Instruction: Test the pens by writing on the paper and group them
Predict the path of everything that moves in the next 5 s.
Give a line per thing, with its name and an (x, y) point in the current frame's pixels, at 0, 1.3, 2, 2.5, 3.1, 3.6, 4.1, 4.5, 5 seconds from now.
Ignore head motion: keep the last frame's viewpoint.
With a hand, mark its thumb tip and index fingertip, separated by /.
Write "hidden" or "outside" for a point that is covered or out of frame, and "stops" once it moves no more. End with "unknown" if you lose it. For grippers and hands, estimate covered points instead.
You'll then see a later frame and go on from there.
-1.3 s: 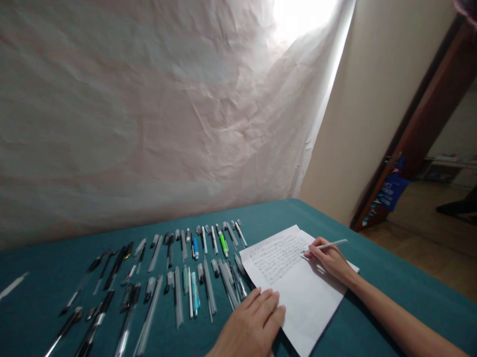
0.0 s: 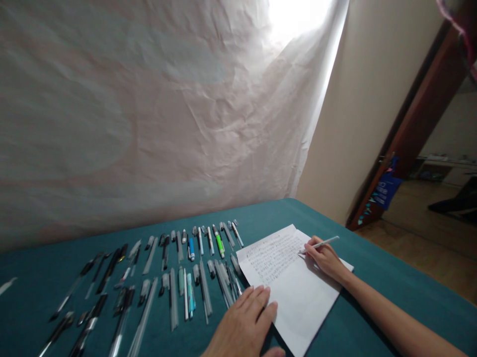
white pen: (320, 244) (309, 241) (265, 254) (218, 269) (203, 311) (202, 315) (201, 328) (209, 321) (187, 287)
small clear pen cap: hidden hidden hidden hidden (174, 276) (171, 276) (174, 293) (176, 289) (165, 279)
handwritten paper sheets: (295, 285) (287, 284) (268, 282) stops
left hand: outside/(280, 309) (261, 325)/(266, 312) (234, 317)/(238, 298) (203, 274)/(206, 265) (185, 261)/(191, 263) (186, 261)/(193, 259) (196, 271)/(197, 275) (198, 271)/(196, 272) (181, 264)/(184, 261)
right hand: (306, 245)/(309, 253) (298, 235)/(293, 235) (231, 219)/(232, 216) (217, 264)/(219, 258) (207, 288)/(197, 282) (209, 293)/(206, 290) (211, 293)/(209, 301) (208, 294)/(210, 297) (209, 295)/(210, 294)

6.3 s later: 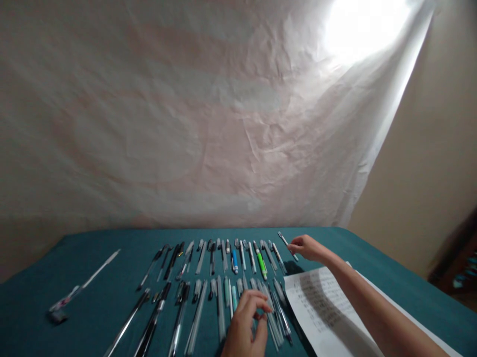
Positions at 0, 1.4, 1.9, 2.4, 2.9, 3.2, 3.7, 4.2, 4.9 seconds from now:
handwritten paper sheets: (343, 317) (412, 355) (441, 353) stops
frosted clear pen barrel: hidden (324, 293) (316, 283) (278, 288) (244, 281) (238, 286) (236, 285) (239, 287) (241, 281)
thin black ink refill: hidden (319, 304) hidden hidden hidden (311, 284) (278, 296) (272, 296) hidden
left hand: (265, 317)/(273, 317) (263, 317)/(274, 318) (263, 317)/(273, 319) (281, 317)/(281, 307) (261, 292)/(258, 292) (254, 287)/(250, 286) (245, 280)/(245, 286) (249, 286)/(249, 289) (245, 282)/(246, 279)
right hand: (289, 247)/(292, 253) (351, 306)/(352, 307) (321, 291)/(323, 287) (278, 297)/(282, 282) (322, 295)/(324, 296) (320, 294)/(326, 301) (291, 302)/(283, 309) (288, 302)/(281, 308) (311, 284)/(312, 291)

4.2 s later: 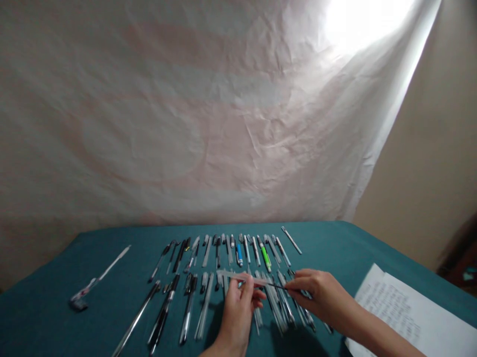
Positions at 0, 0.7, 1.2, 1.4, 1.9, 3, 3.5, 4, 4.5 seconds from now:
frosted clear pen barrel: (243, 278) (244, 272) (245, 274) (245, 276) (253, 280) (252, 282) (251, 283) (251, 281) (253, 279)
left hand: (252, 276)/(253, 279) (248, 273)/(250, 270) (251, 277)/(251, 275) (253, 277)/(252, 275) (262, 284)/(261, 281) (264, 284)/(260, 282) (262, 283)/(262, 286) (263, 283)/(262, 283) (266, 282)/(263, 281)
right hand: (290, 291)/(284, 296) (313, 274)/(314, 281) (318, 285)/(314, 285) (311, 278)/(311, 278) (285, 292)/(283, 290) (281, 291)/(276, 290) (281, 299)/(275, 293) (281, 297)/(281, 291) (281, 294)/(280, 294)

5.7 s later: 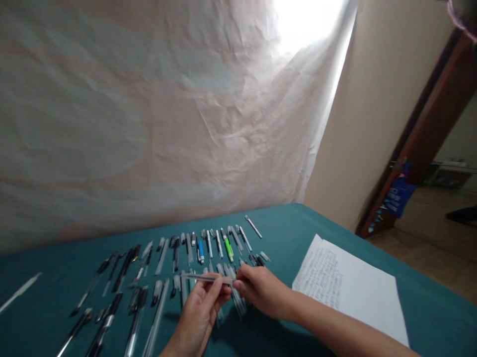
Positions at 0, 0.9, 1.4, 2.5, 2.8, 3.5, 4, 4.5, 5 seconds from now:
handwritten paper sheets: (352, 293) (352, 293) (341, 299) (316, 277) stops
frosted clear pen barrel: (210, 279) (231, 291) (293, 260) (310, 223) (336, 238) (341, 244) stops
black pen end plug: (235, 284) (285, 274) (312, 269) (324, 222) hidden hidden hidden hidden hidden
left hand: (225, 280)/(223, 278) (241, 293)/(243, 299) (245, 301)/(251, 314) (289, 339)/(301, 338) (312, 333)/(300, 292) unknown
right hand: (236, 285)/(240, 289) (242, 288)/(222, 277) (293, 278)/(282, 273) (302, 223)/(294, 223) (322, 238)/(322, 242) (328, 246)/(331, 253) (328, 247)/(331, 252) (328, 247)/(331, 253) (327, 240)/(328, 248)

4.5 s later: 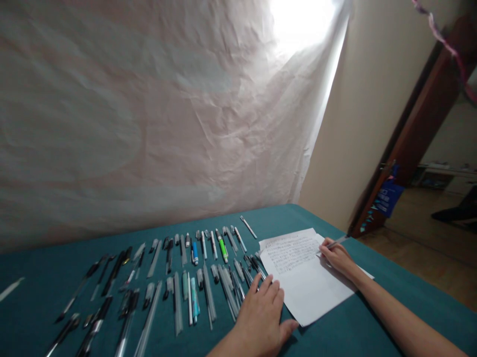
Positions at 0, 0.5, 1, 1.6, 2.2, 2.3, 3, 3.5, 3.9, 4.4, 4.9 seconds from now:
frosted clear pen barrel: (333, 244) (335, 241) (255, 258) (253, 264) (200, 322) (197, 326) (198, 305) (199, 302) (200, 303) (187, 326) (190, 304)
black pen end plug: hidden hidden (270, 267) hidden hidden hidden (280, 278) (276, 278) (277, 275) (281, 295) (276, 269)
frosted clear pen cap: hidden hidden hidden hidden (222, 272) (222, 273) (210, 268) (218, 271) (219, 274) (219, 276) (220, 272)
left hand: (302, 326)/(289, 291) (295, 326)/(284, 290) (249, 313)/(249, 289) (246, 313)/(249, 299) (222, 277)/(226, 269) (223, 276)/(227, 270) (206, 264)/(208, 260) (213, 268)/(216, 264) stops
right hand: (321, 247)/(324, 253) (320, 240)/(321, 248) (257, 249)/(252, 249) (259, 257)/(253, 255) (229, 274)/(226, 275) (227, 278)/(224, 279) (241, 263)/(233, 271) (236, 268)/(235, 277) (235, 268)/(237, 280) (236, 275)/(238, 291) (236, 262)/(236, 276)

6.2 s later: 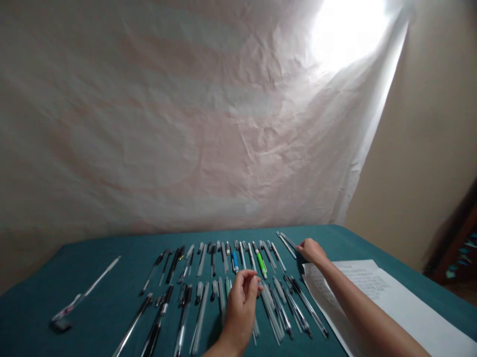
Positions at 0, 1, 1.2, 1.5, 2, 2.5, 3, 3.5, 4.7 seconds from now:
translucent grey pen barrel: (279, 257) (279, 257) (279, 257) (278, 250) (241, 263) hidden (273, 269) (279, 271) (256, 263)
thin black ink refill: hidden hidden hidden hidden hidden (275, 237) (297, 222) (294, 224) hidden
left hand: (258, 279)/(258, 276) (258, 282)/(261, 280) (258, 282)/(261, 280) (259, 282)/(262, 281) (259, 278)/(255, 268) (266, 287)/(267, 276) (266, 288)/(271, 276) (267, 290)/(273, 278) (262, 284)/(263, 277)
right hand: (297, 247)/(300, 253) (279, 258)/(280, 252) (282, 258)/(282, 255) (278, 257)/(281, 258) (260, 269)/(259, 269) (267, 252)/(270, 254) (290, 230)/(290, 232) (286, 235)/(289, 238) (271, 249)/(272, 244)

